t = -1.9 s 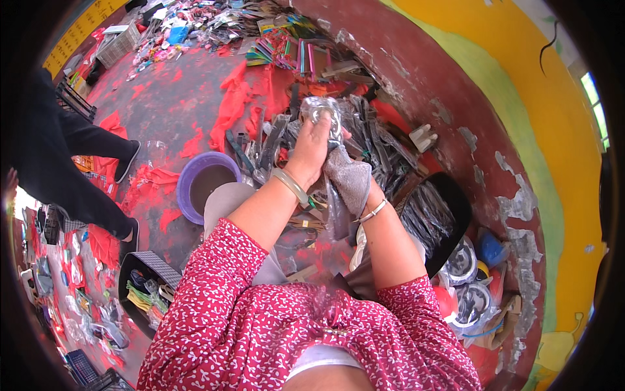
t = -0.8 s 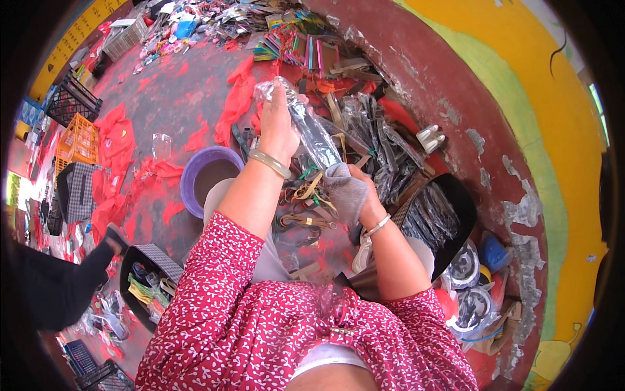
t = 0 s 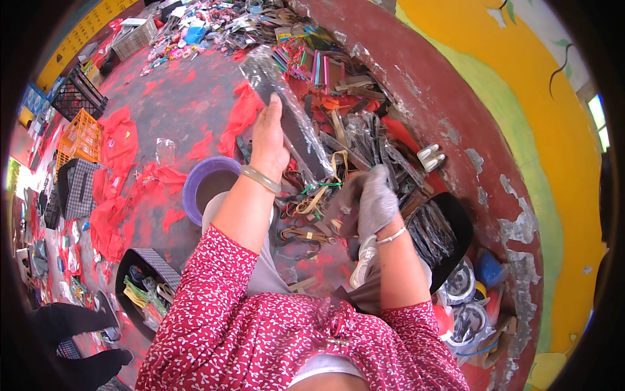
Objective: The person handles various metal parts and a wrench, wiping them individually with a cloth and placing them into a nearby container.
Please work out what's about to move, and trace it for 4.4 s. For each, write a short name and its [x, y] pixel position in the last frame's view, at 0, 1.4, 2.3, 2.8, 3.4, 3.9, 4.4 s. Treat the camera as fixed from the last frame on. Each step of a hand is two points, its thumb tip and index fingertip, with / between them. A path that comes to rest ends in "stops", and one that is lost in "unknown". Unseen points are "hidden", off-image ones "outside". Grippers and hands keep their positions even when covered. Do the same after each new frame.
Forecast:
gray wiping cloth: [372, 202] [376, 186] [397, 182] [400, 176] [416, 175] [373, 183] [393, 189]
black strap in clear plastic sleeve: [289, 119] [346, 162] [366, 195] [360, 202] [358, 214] [352, 190] [355, 200]
left hand: [276, 96]/[290, 101] [340, 136]/[348, 141] [376, 184]/[376, 177] [373, 198]/[362, 196] [375, 202]/[360, 205] [357, 170]/[360, 170] [371, 182]/[377, 182]
right hand: [353, 175]/[340, 192] [364, 170]/[372, 159] [386, 166]/[393, 160] [398, 157]/[398, 147] [415, 163]/[421, 160] [361, 165]/[359, 157] [383, 165]/[380, 161]

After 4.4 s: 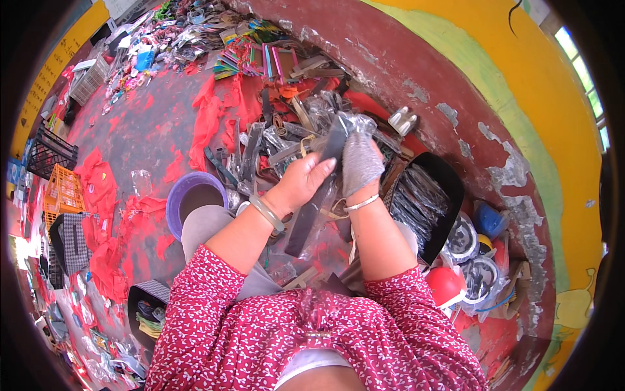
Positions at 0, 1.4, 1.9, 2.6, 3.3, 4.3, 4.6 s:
gray wiping cloth: [360, 162] [325, 179] [313, 192] [353, 208] [342, 191] [322, 189] [343, 217]
black strap in clear plastic sleeve: [321, 184] [307, 158] [281, 147] [244, 160] [376, 163] [409, 216] hidden
left hand: [332, 162]/[340, 160] [307, 133]/[310, 130] [270, 111]/[274, 113] [188, 109]/[207, 105] [346, 182]/[352, 176] [326, 186]/[326, 184] [341, 208]/[338, 203]
right hand: [344, 141]/[341, 137] [307, 156]/[298, 156] [294, 182]/[293, 180] [347, 199]/[341, 181] [377, 167]/[370, 159] [416, 225]/[419, 213] [390, 199]/[386, 181]

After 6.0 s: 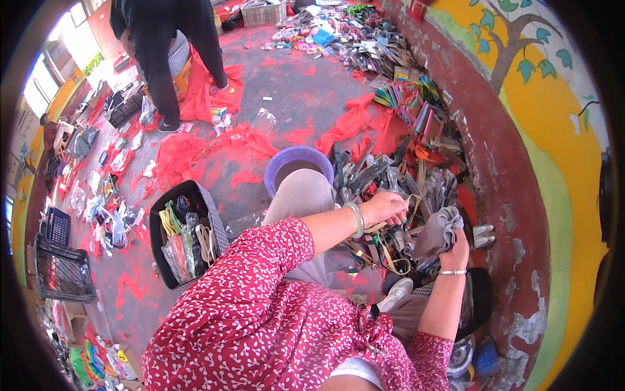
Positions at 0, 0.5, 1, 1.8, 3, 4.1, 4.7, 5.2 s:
gray wiping cloth: [436, 232] [453, 232] [446, 234] [444, 239] [447, 247] [499, 225] [491, 212] [457, 176]
wide black strap in clear plastic sleeve: hidden hidden [373, 174] [373, 174] [367, 175] [446, 154] [447, 176] [450, 187]
left hand: [406, 205]/[406, 211] [391, 188]/[389, 193] [360, 189]/[357, 189] [356, 180]/[348, 171] [368, 181]/[364, 180] [442, 181]/[450, 164] [450, 187]/[455, 171] [466, 187]/[471, 181]
right hand: [452, 228]/[449, 217] [468, 233]/[466, 223] [459, 236]/[458, 221] [457, 236]/[454, 229] [463, 245]/[458, 239] [512, 248]/[511, 221] [504, 216]/[497, 206] [491, 192]/[481, 193]

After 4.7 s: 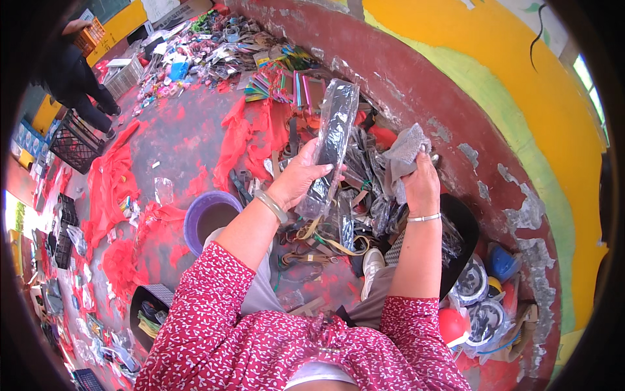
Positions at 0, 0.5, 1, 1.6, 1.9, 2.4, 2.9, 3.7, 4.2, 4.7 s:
gray wiping cloth: [404, 154] [337, 146] [357, 161] [405, 154] [414, 157] [409, 149] [382, 164] [388, 181] [368, 124] [322, 157]
wide black strap in clear plastic sleeve: [330, 149] [340, 159] [371, 151] [371, 193] [369, 200] [362, 204] [355, 202] [336, 166] [336, 189] [335, 163]
left hand: [333, 166]/[333, 141] [354, 153]/[359, 139] [368, 175]/[371, 156] [368, 205]/[371, 204] [361, 214]/[362, 212] [369, 204]/[371, 205] [367, 198]/[367, 198] [334, 170]/[340, 166] [341, 179]/[348, 175] [320, 146]/[333, 143]
right hand: [423, 151]/[409, 142] [390, 135]/[380, 142] [357, 158]/[363, 145] [424, 144]/[426, 138] [438, 149]/[432, 142] [420, 150]/[413, 142] [399, 148]/[397, 145] [415, 178]/[414, 173] [388, 148]/[382, 127] [364, 165]/[364, 150]

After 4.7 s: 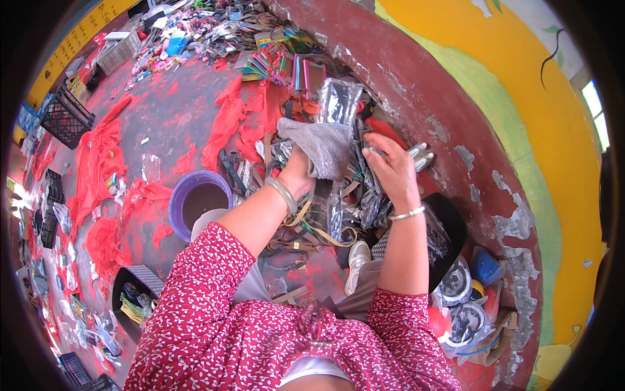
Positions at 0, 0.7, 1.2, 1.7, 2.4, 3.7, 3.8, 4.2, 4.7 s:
gray wiping cloth: [320, 145] [393, 153] [366, 138] [342, 141] [361, 165] [327, 214] [329, 220] [328, 214] [324, 200]
wide black strap in clear plastic sleeve: [332, 152] [332, 198] [354, 212] [345, 163] [376, 144] [298, 140] [296, 144] [296, 139] [297, 122]
left hand: [319, 133]/[333, 130] [339, 192]/[345, 185] [358, 202]/[357, 199] [347, 156]/[350, 139] [334, 127]/[344, 135] [277, 93]/[287, 92] [269, 90]/[280, 90] [260, 89]/[291, 92] [299, 112]/[310, 114]
right hand: [363, 157]/[365, 141] [436, 139]/[435, 138] [405, 117]/[398, 113] [404, 141]/[408, 142] [374, 137]/[373, 133] [315, 201]/[313, 197] [319, 210]/[316, 203] [325, 196]/[322, 192] [322, 184]/[320, 171]

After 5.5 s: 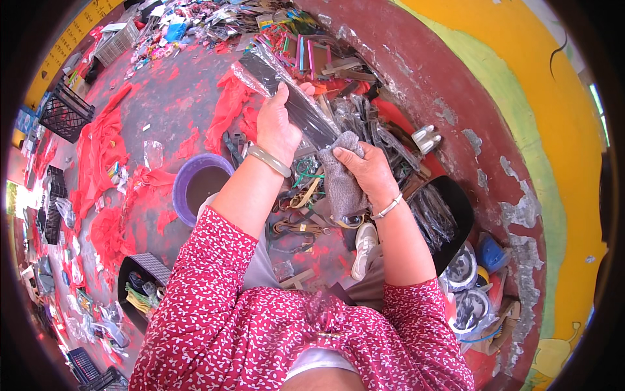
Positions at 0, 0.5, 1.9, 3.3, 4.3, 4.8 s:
gray wiping cloth: [343, 179] [383, 153] [404, 144] [352, 172] [421, 159] [406, 135]
wide black strap in clear plastic sleeve: [290, 100] [270, 96] [369, 161] [348, 195] [336, 129] [355, 135]
left hand: [284, 84]/[296, 83] [268, 78]/[277, 77] [376, 173]/[381, 168] [348, 181]/[353, 168] [336, 127]/[342, 123] [361, 134]/[366, 116]
right hand: [337, 150]/[334, 152] [421, 135]/[399, 129] [414, 124]/[412, 120] [347, 174]/[361, 162] [470, 153]/[446, 134] [451, 132]/[420, 107]

